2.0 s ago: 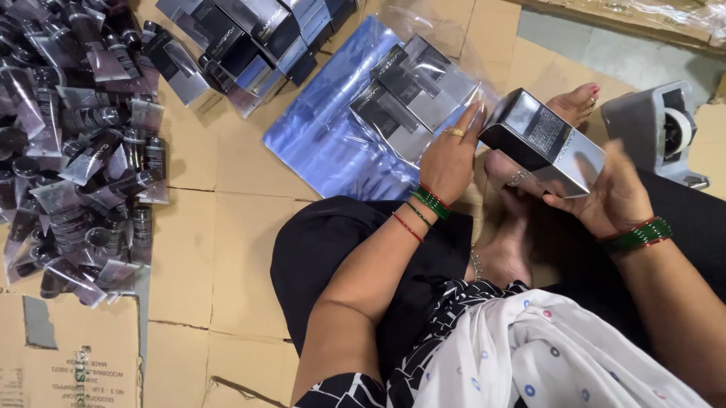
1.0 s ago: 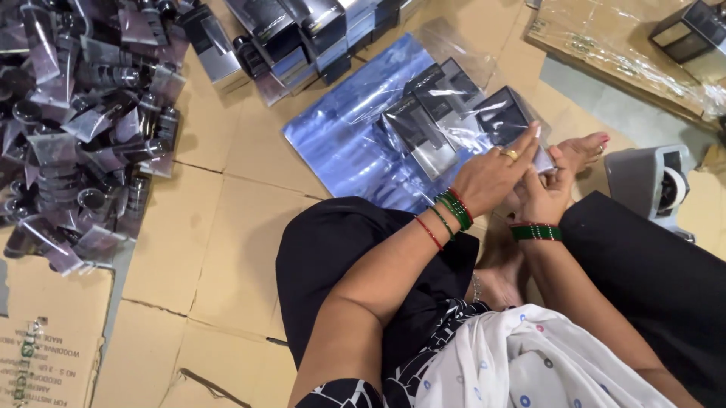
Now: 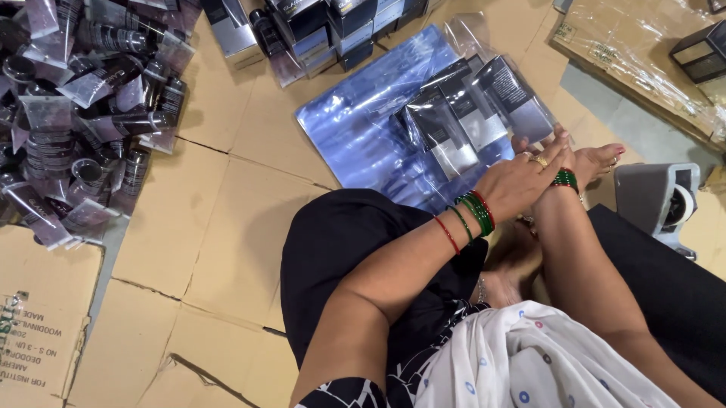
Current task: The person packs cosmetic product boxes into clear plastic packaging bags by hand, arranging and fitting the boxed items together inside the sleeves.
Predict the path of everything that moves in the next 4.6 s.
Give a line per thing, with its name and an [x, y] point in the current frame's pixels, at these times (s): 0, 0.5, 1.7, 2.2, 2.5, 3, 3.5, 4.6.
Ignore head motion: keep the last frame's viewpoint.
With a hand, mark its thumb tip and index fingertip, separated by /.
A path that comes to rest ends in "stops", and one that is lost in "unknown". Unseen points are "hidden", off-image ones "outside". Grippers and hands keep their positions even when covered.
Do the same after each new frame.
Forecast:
black and silver cosmetic box: [516, 100] [521, 94] [504, 81] [504, 81] [504, 81] [503, 78] [500, 155] [498, 150]
clear plastic bag with boxes: [474, 109] [480, 108] [475, 114] [477, 108] [476, 107] [470, 109] [459, 165] [455, 157]
left hand: [534, 180]/[558, 150] [541, 176]/[568, 146] [539, 179]/[563, 148] [537, 190]/[556, 167] [526, 193]/[543, 176] [435, 127]/[407, 170] [423, 130]/[389, 148] [378, 70]/[380, 76]
right hand: [578, 133]/[587, 132] [565, 129]/[538, 129] [470, 176]/[484, 140] [539, 168]/[554, 158] [613, 165]/[617, 156] [517, 78]/[524, 72] [512, 167]/[509, 167] [547, 87]/[551, 87]

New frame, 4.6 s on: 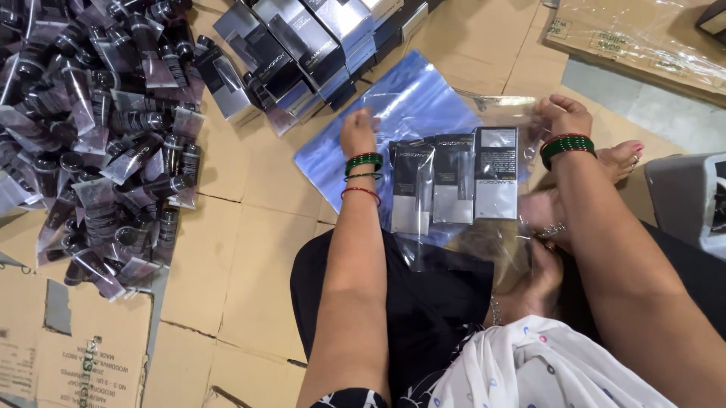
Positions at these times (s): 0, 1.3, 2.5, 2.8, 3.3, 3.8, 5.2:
black and silver cosmetic box: [496, 172] [491, 197] [494, 194] [494, 194] [494, 194] [494, 194] [488, 150]
clear plastic bag with boxes: [454, 181] [461, 278] [444, 236] [449, 220] [448, 234] [448, 236] [447, 201]
left hand: [363, 108]/[368, 111] [406, 234]/[396, 208] [406, 250]/[384, 226] [404, 254]/[386, 232] [461, 265]/[465, 233] [488, 272]/[497, 267] [540, 268]/[548, 262]
right hand: [544, 98]/[551, 95] [489, 342]/[488, 341] [431, 211]/[414, 212] [421, 195]/[413, 194] [466, 216]/[452, 211] [470, 211]/[459, 203] [485, 187]/[496, 182]

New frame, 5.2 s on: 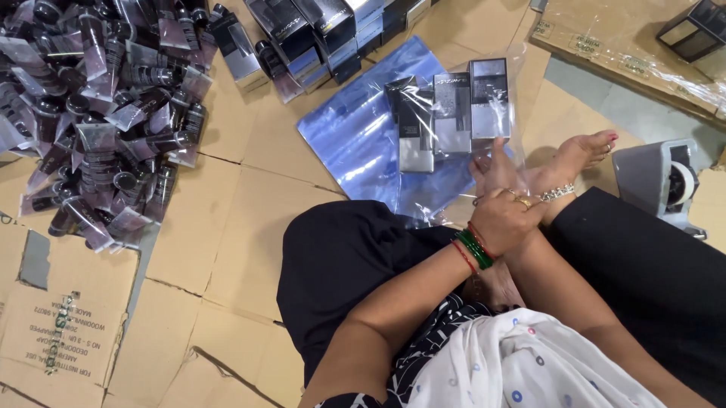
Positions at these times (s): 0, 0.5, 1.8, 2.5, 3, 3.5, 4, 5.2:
black and silver cosmetic box: [490, 99] [483, 114] stops
clear plastic bag with boxes: [456, 127] [454, 132] [447, 173] stops
left hand: [532, 212]/[539, 209] [459, 241]/[423, 173] [426, 218]/[392, 182] [462, 266]/[461, 246] [538, 362]/[550, 347] outside outside outside
right hand: [482, 154]/[491, 152] [448, 189]/[445, 188] [483, 220]/[480, 210] [583, 188]/[613, 178] [579, 204]/[605, 191] [565, 206]/[586, 191] [529, 214]/[542, 197] [466, 238]/[470, 223]

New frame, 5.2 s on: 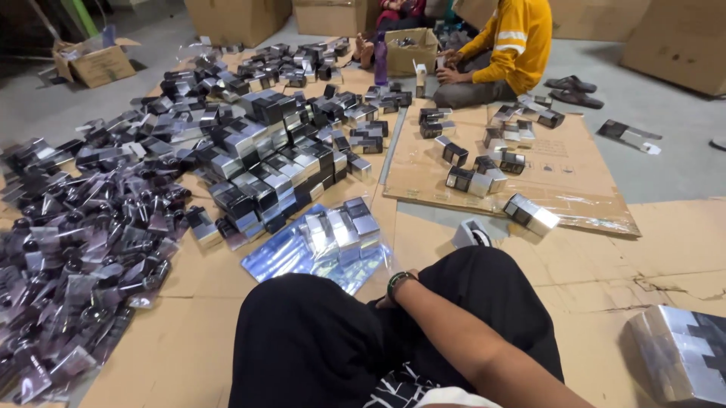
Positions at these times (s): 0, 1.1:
left hand: [407, 349]/[419, 335] [386, 182]/[377, 158]
right hand: [382, 306]/[386, 300] [390, 222]/[388, 214]

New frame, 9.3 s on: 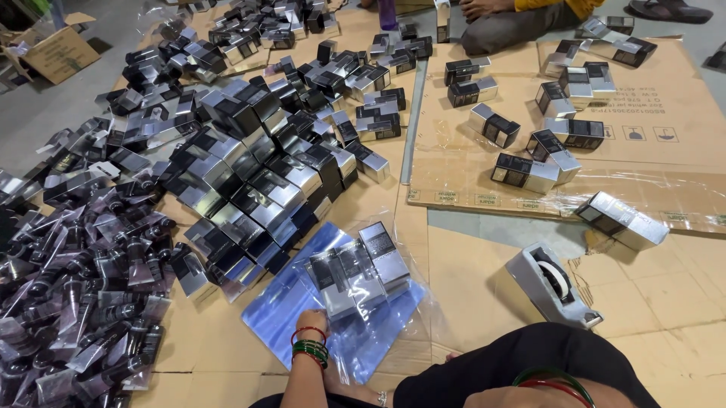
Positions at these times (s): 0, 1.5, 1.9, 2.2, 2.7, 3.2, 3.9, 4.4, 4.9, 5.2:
clear plastic bag with boxes: [361, 281] [370, 283] [368, 282] [365, 285] [362, 284] [363, 283] [362, 286] [363, 289] [362, 285] [363, 266]
left hand: [323, 309]/[328, 318] [323, 307]/[315, 320] [322, 311]/[320, 326] [319, 316]/[318, 326] [319, 313]/[319, 322] [322, 313]/[324, 320] [320, 319]/[322, 325] [326, 318]/[325, 321] [313, 291]/[330, 313] [320, 275]/[331, 296]

